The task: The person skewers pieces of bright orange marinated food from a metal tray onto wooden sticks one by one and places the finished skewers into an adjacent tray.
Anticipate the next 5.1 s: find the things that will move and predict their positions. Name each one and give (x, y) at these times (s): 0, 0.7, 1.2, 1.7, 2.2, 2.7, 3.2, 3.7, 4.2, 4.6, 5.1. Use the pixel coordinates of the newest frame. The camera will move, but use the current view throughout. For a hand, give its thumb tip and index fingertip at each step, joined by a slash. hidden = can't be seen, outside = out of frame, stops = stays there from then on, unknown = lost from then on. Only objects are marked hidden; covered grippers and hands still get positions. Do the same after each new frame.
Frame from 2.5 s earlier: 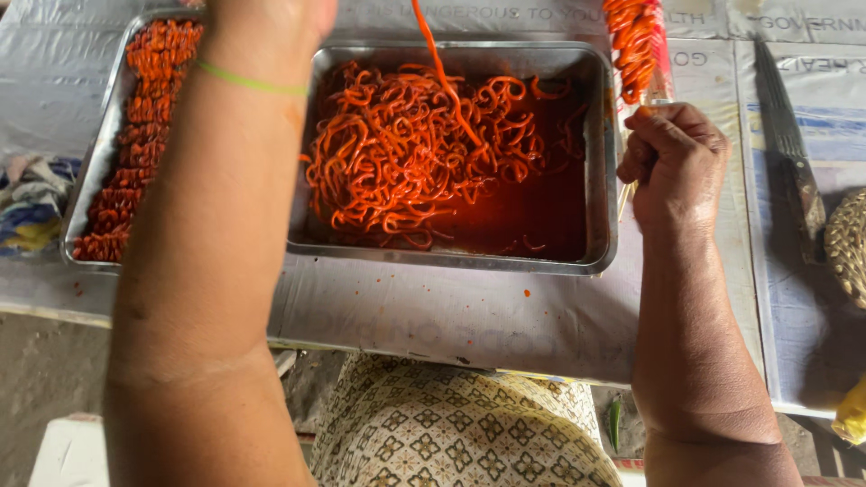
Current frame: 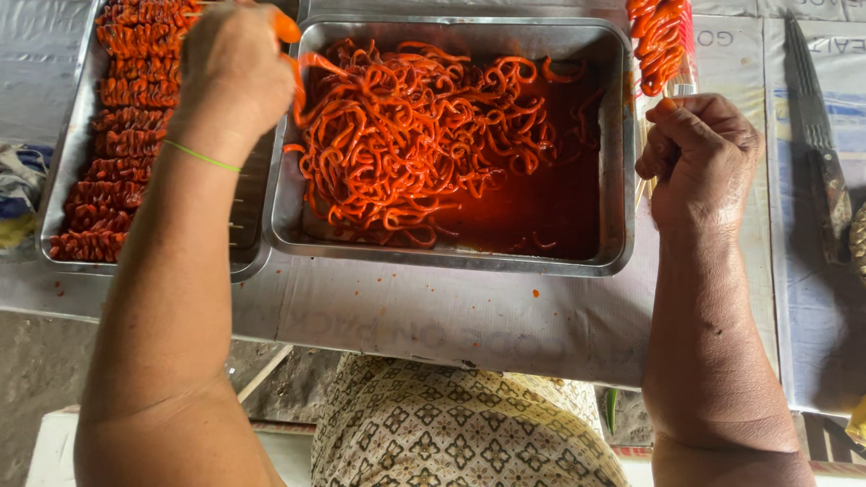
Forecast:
wooden skewer threaded with orange food: (659, 41) (656, 43) (662, 38) (652, 47) (631, 57) (555, 90) (518, 137) (512, 142) (509, 145) (493, 144) (524, 135)
orange marinated food strand: (291, 54) hidden hidden (339, 53) (462, 115) (458, 101) (415, 110) (413, 118) (420, 124) (439, 129) (436, 131)
right hand: (664, 106)/(666, 119) (666, 105)/(665, 120) (670, 104)/(670, 116) (660, 110)/(662, 121) (648, 117)/(650, 129) (599, 149)/(597, 155) (569, 168)/(566, 170) (565, 173)/(564, 173) (560, 171)/(560, 174) (554, 175)/(551, 179) (589, 162)/(592, 159)

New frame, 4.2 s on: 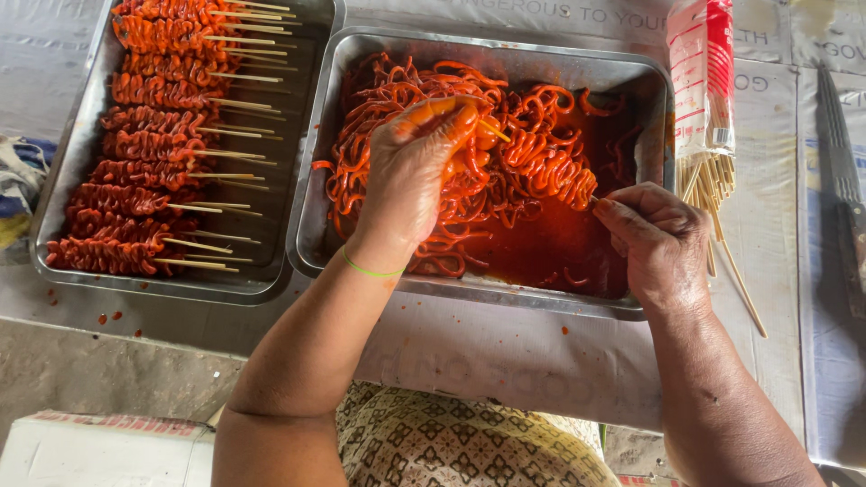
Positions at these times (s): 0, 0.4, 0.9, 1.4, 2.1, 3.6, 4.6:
wooden skewer threaded with orange food: (551, 169) (541, 170) (575, 164) (580, 162) (587, 166) (577, 166) (591, 180)
orange marinated food strand: (474, 146) (491, 152) (487, 154) (488, 148) (498, 150) (508, 166) (497, 178)
left hand: (462, 114)/(474, 101) (495, 137)/(500, 117) (488, 140)/(498, 130) (483, 135)/(491, 118) (491, 141)/(496, 123) (510, 164)/(520, 143) (483, 171)/(506, 156)
right hand: (603, 202)/(602, 204) (596, 205)/(592, 209) (634, 195)/(638, 193) (648, 191)/(654, 193) (657, 192)/(668, 193) (634, 198)/(644, 193) (661, 192)/(683, 186)

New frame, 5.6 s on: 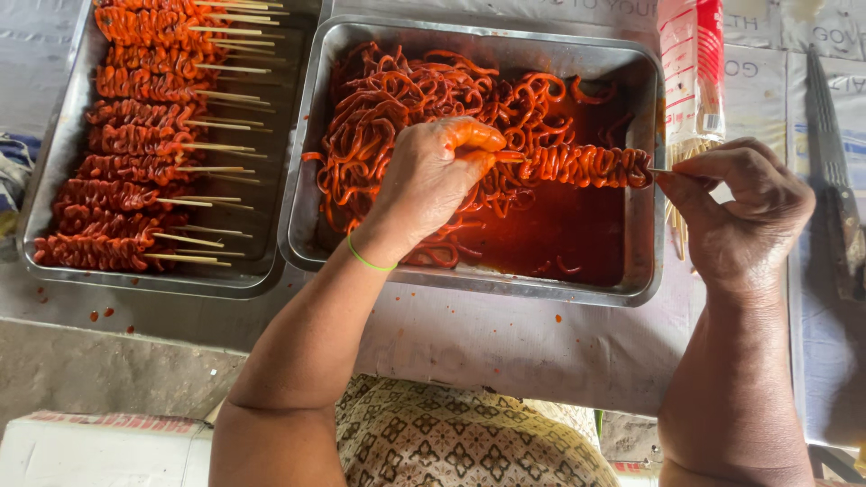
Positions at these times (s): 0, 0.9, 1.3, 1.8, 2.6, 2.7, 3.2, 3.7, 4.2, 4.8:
wooden skewer threaded with orange food: (586, 166) (551, 148) (538, 152) (567, 149) (567, 148) (563, 150) (553, 148) (556, 156) (551, 153) (545, 148)
orange marinated food strand: (495, 160) (489, 138) (490, 134) (483, 144) (487, 130) (485, 133) (492, 136) (486, 126) (486, 124) (485, 132)
left hand: (487, 155)/(496, 139) (496, 127)/(497, 115) (502, 136)/(502, 121) (482, 127)/(491, 118) (469, 116)/(473, 110) (471, 117)/(476, 109) (490, 131)/(497, 118) (470, 128)/(476, 105) (466, 114)/(471, 102) (486, 126)/(488, 113)
right hand: (661, 181)/(685, 175) (605, 185)/(620, 182) (585, 194)/(587, 187) (624, 180)/(628, 172) (626, 181)/(635, 175) (621, 183)/(630, 177) (606, 189)/(613, 183) (622, 186)/(623, 179) (617, 185)/(615, 183) (604, 189)/(604, 185)

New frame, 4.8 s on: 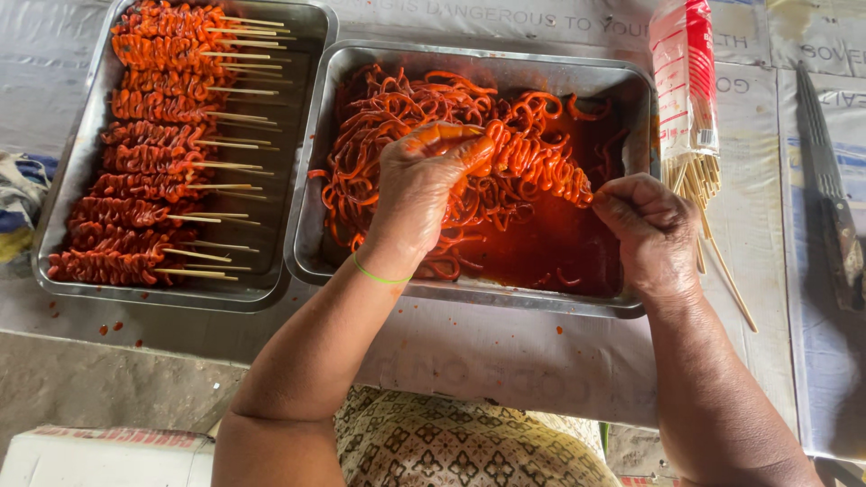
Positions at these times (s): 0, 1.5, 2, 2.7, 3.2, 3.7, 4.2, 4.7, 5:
wooden skewer threaded with orange food: (539, 162) (537, 162) (536, 161) (536, 170) (550, 155) (520, 164) (536, 162) (518, 177) (504, 181)
orange marinated food strand: (480, 149) (471, 139) (478, 144) (486, 148) (484, 135) (463, 141) hidden hidden hidden
left hand: (482, 143)/(483, 131) (461, 132)/(464, 117) (474, 139)/(476, 119) (492, 149)/(495, 134) (479, 142)/(485, 134) (456, 154)/(462, 162) (482, 153)/(482, 88) (471, 134)/(497, 127) (480, 145)/(503, 134)
right hand: (597, 202)/(597, 197) (601, 203)/(609, 193) (590, 202)/(597, 193) (588, 204)/(594, 203) (599, 201)/(600, 196) (578, 206)/(576, 206) (591, 203)/(588, 198) (595, 208)/(598, 207) (595, 212)/(597, 206)

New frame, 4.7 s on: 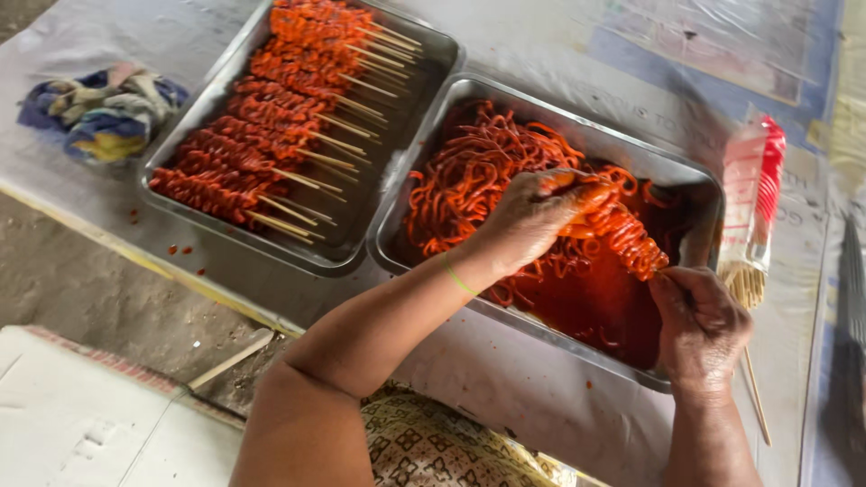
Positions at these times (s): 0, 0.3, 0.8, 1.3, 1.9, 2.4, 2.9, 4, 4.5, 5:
wooden skewer threaded with orange food: (622, 233) (608, 232) (635, 219) (549, 146) (321, 54) (335, 63) (333, 57) hidden hidden hidden
bare wooden skewer: hidden hidden hidden hidden hidden hidden hidden hidden (765, 364) (776, 383)
left hand: (589, 186)/(606, 188) (593, 197)/(609, 195) (530, 225)/(541, 176) outside (113, 71)/(94, 64) (139, 68)/(114, 55) (127, 59)/(111, 45) (316, 53)/(305, 14) (319, 203)/(310, 151) (366, 240)/(361, 198)
right hand: (659, 282)/(662, 282) (657, 285)/(660, 281) (688, 282)/(694, 276) (619, 214)/(621, 208) (418, 86)/(419, 82) (402, 80)/(403, 76) (403, 67)/(412, 61) (786, 330)/(800, 334) (774, 397)/(777, 393) (813, 457)/(821, 453)

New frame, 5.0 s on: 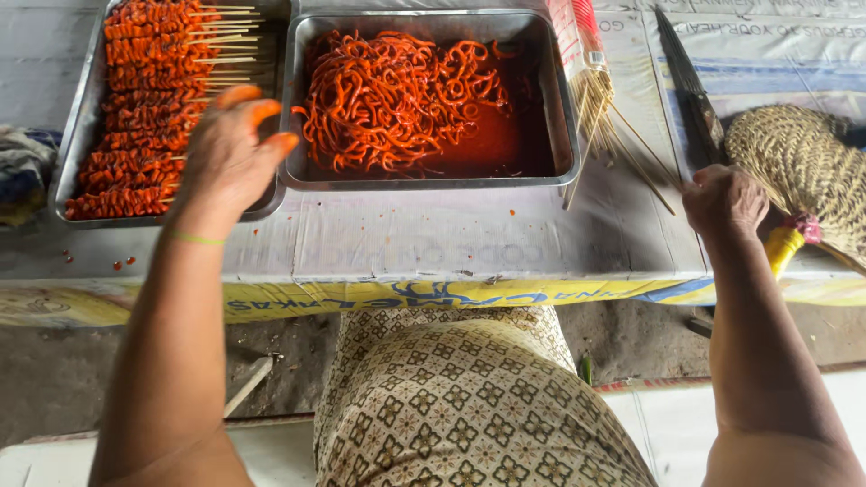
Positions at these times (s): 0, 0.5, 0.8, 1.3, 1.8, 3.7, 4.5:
bare wooden skewer: (648, 149) (651, 146) (675, 122) (662, 61) outside (610, 5) (607, 8)
orange marinated food strand: hidden hidden (448, 70) (442, 42) outside hidden (431, 35)
left hand: (294, 143)/(275, 110) (413, 86)/(418, 75) (441, 99)/(437, 102) (442, 40)/(438, 44) outside unknown
right hand: (689, 184)/(694, 180) (697, 165)/(705, 175) (706, 168)/(701, 171) (656, 127)/(661, 122) (631, 21)/(632, 20) (611, 45)/(614, 40) (607, 49)/(610, 47)

